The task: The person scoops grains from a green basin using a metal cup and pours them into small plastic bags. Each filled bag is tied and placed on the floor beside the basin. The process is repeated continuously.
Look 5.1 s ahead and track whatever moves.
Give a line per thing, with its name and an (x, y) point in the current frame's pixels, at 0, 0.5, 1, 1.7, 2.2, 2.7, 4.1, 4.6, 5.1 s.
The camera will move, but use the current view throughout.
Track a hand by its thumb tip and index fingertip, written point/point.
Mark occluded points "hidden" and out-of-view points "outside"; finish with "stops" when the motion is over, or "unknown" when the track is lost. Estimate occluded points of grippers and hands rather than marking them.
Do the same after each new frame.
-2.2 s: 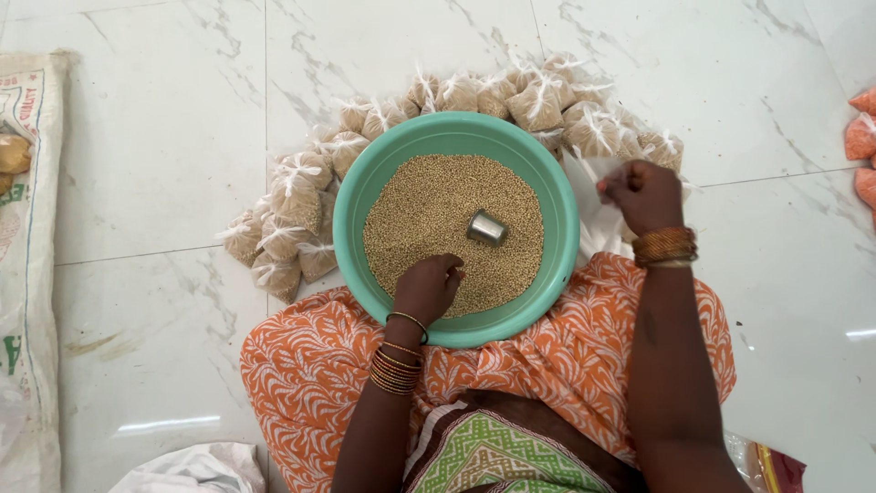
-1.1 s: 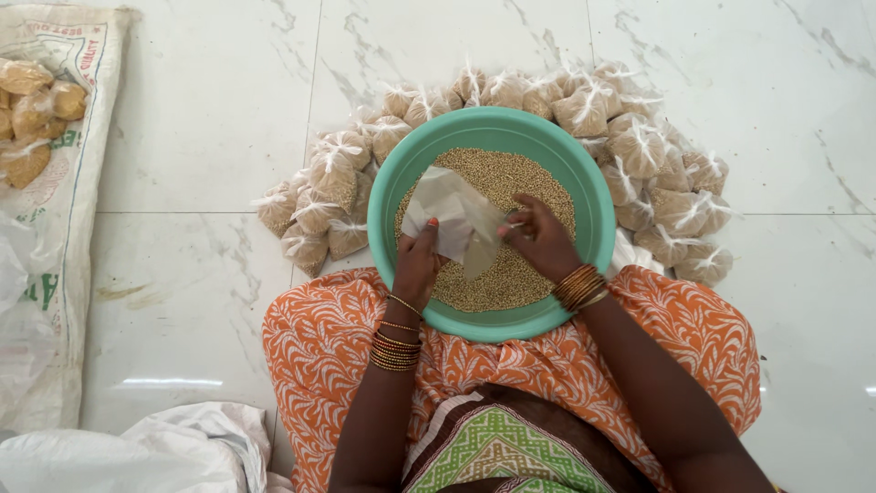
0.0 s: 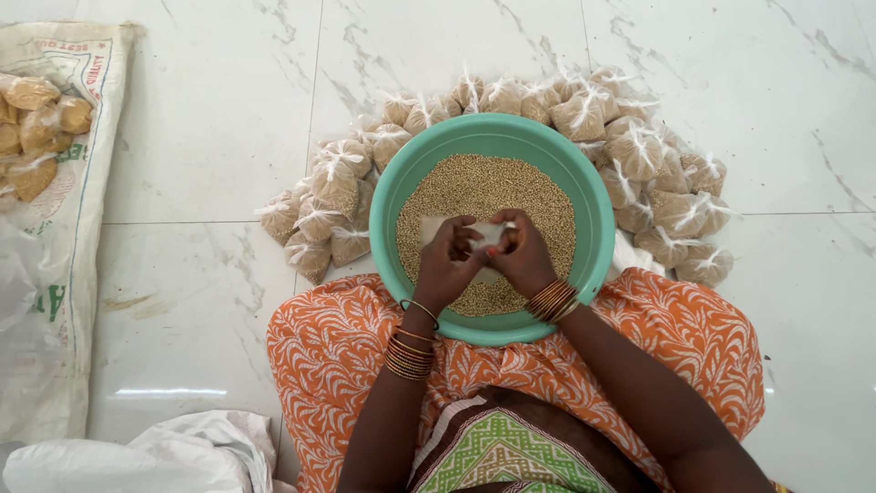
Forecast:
small metal cup: hidden hidden (511, 245) (462, 282) (473, 259) stops
small clear plastic bag: (465, 236) (493, 243) (444, 214) stops
left hand: (484, 250)/(471, 222) (467, 255)/(475, 254) (429, 229)/(424, 213) (423, 226)/(421, 210) (424, 227)/(422, 211) (423, 228)/(422, 211) (423, 226)/(422, 209) (427, 226)/(425, 209) (434, 231)/(424, 207)
right hand: (479, 253)/(494, 220) (505, 223)/(511, 209) (507, 251)/(502, 241) (459, 298)/(462, 290) (486, 273)/(489, 265) (492, 274)/(489, 264) (476, 275)/(467, 256) (494, 271)/(476, 259) (491, 269)/(471, 256)

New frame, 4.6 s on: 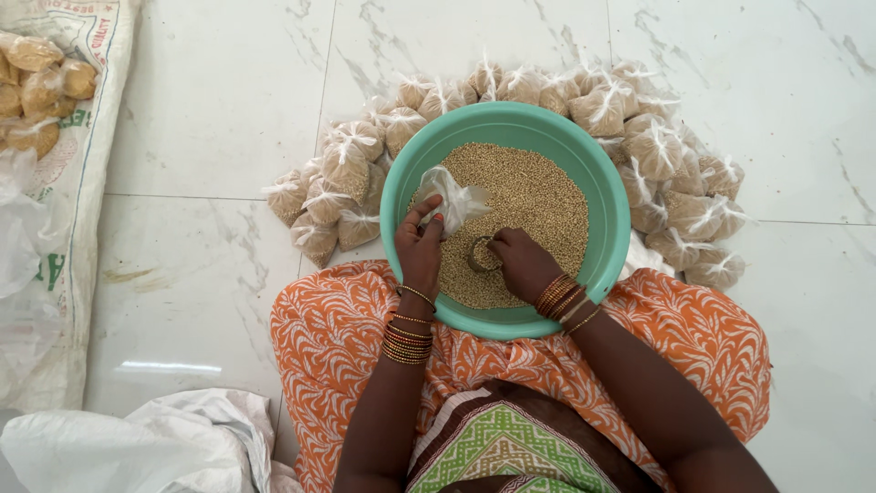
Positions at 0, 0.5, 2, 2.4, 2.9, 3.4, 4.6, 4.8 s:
small metal cup: (485, 255) (485, 254) (523, 241) (522, 243) (519, 236) (556, 202) (433, 228) (466, 216)
small clear plastic bag: (450, 200) (453, 202) (494, 238) (496, 241) (492, 245) (490, 243) (503, 295) (502, 292)
left hand: (440, 216)/(439, 199) (448, 221)/(439, 196) (497, 256)/(495, 210) (499, 263)/(495, 213) (504, 263)/(496, 215) (489, 245)/(485, 214) (507, 304)/(509, 298) (508, 302)/(507, 297)
right hand: (506, 265)/(488, 252) (503, 263)/(483, 248) (528, 264)/(510, 214) (523, 265)/(511, 215) (516, 256)/(512, 215) (547, 214)/(546, 187) (449, 246)/(450, 238) (478, 238)/(481, 230)

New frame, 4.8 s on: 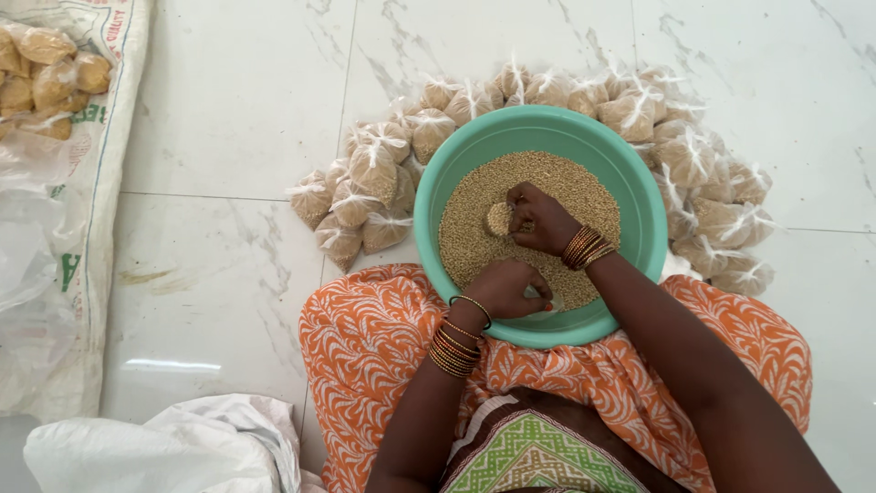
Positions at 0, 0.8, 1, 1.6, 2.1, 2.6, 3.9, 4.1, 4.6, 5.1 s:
small metal cup: (502, 219) (509, 217) (508, 215) (513, 210) (517, 210) (522, 205) (583, 235) stops
small clear plastic bag: (541, 297) (535, 292) (535, 291) (535, 291) (546, 284) (546, 273) (548, 268) (546, 266) (549, 256) (540, 267)
left hand: (547, 307)/(545, 302) (545, 306)/(543, 300) (545, 305)/(543, 299) (545, 305)/(542, 298) (542, 298)/(554, 265) (543, 288)/(550, 253) (530, 266)/(544, 236) (522, 253)/(537, 234) (515, 257)/(522, 247) (519, 267)/(516, 271)
right hand: (514, 241)/(518, 234) (509, 258)/(505, 200) (507, 258)/(504, 199) (511, 249)/(518, 192) (512, 232)/(523, 187) (522, 227)/(530, 188) (576, 257)/(588, 221) (579, 270)/(569, 236) (582, 263)/(590, 254) (568, 253)/(563, 248)

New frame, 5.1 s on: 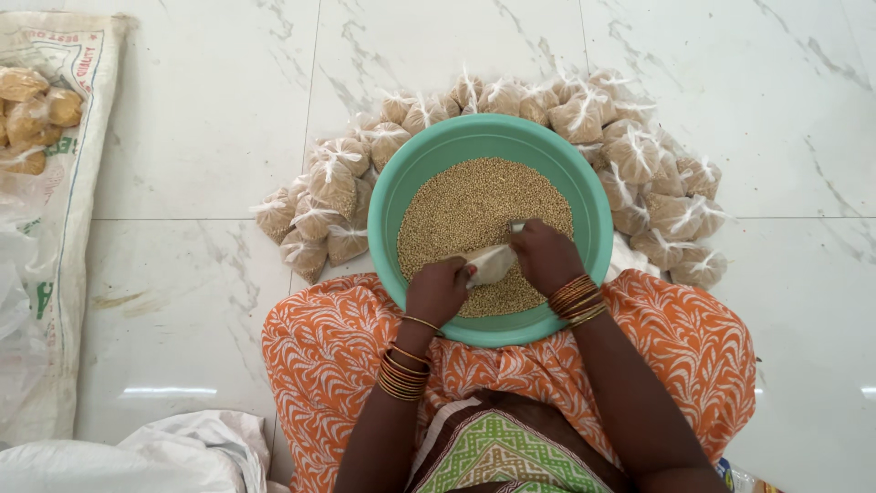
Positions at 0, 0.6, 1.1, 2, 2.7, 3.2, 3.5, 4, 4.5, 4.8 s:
small clear plastic bag: (489, 264) (485, 293) (480, 280) (490, 278) (471, 269) (480, 272) stops
left hand: (467, 265)/(467, 269) (483, 260)/(485, 272) (479, 253)/(474, 256) (474, 256)/(479, 252) (469, 249)/(474, 252) (474, 252)/(468, 256) (471, 251)/(462, 256) (467, 262)/(456, 255) (469, 254)/(460, 259) (476, 248)/(464, 251)
right hand: (515, 250)/(510, 244) (488, 271)/(485, 271) (485, 244)/(482, 246) (483, 246)/(477, 235) (477, 261)/(483, 242) (482, 259)/(494, 258) (485, 258)/(499, 258) (500, 255)/(513, 257) (486, 270)/(488, 250) (489, 263)/(491, 256)

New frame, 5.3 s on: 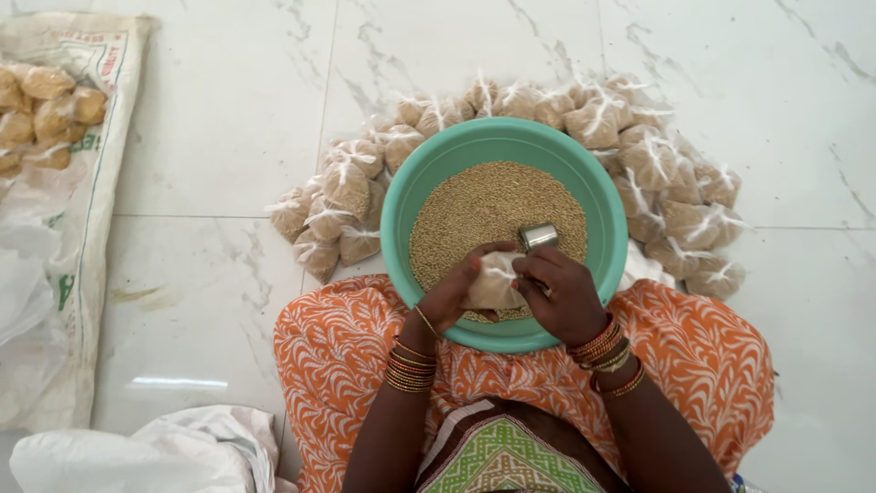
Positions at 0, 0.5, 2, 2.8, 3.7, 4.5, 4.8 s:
small clear plastic bag: (495, 281) (427, 195) hidden hidden (308, 184) stops
left hand: (473, 255)/(507, 247) (478, 269)/(490, 264) (357, 218)/(361, 207) (399, 191)/(394, 175) (302, 185)/(296, 163) (426, 205)/(425, 189) (485, 275)/(475, 224)
right hand: (518, 281)/(518, 266) (460, 191)/(460, 179) (569, 257)/(570, 218) (584, 232)/(606, 183) (593, 233)/(614, 185) (602, 240)/(621, 204) (739, 280)/(746, 265)

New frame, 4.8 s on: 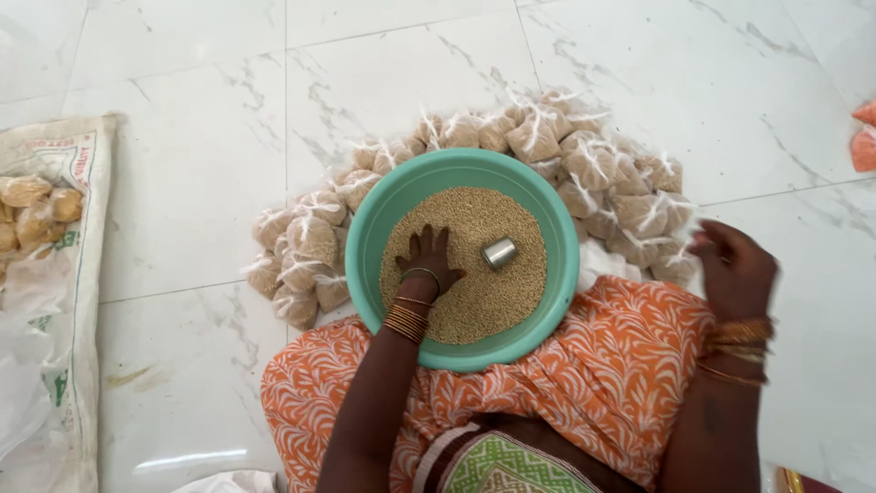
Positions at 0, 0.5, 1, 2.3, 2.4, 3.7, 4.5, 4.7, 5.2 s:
small clear plastic bag: hidden hidden hidden (616, 242) (615, 239) (482, 248) (463, 246) (466, 242) (459, 217)
left hand: (464, 282)/(446, 235) (461, 289)/(452, 245) (461, 285)/(452, 243) (457, 241)/(460, 232) (458, 242)/(462, 233) (466, 245)/(455, 230) (465, 241)/(449, 227) (444, 224)/(438, 213) (413, 209)/(407, 200)
right hand: (697, 245)/(701, 230) (677, 308)/(677, 302) (631, 305)/(632, 298) (624, 241)/(616, 215) (622, 237)/(623, 207) (499, 224)/(497, 197) (478, 240)/(480, 203) (497, 219)/(505, 187) (500, 219)/(505, 186)

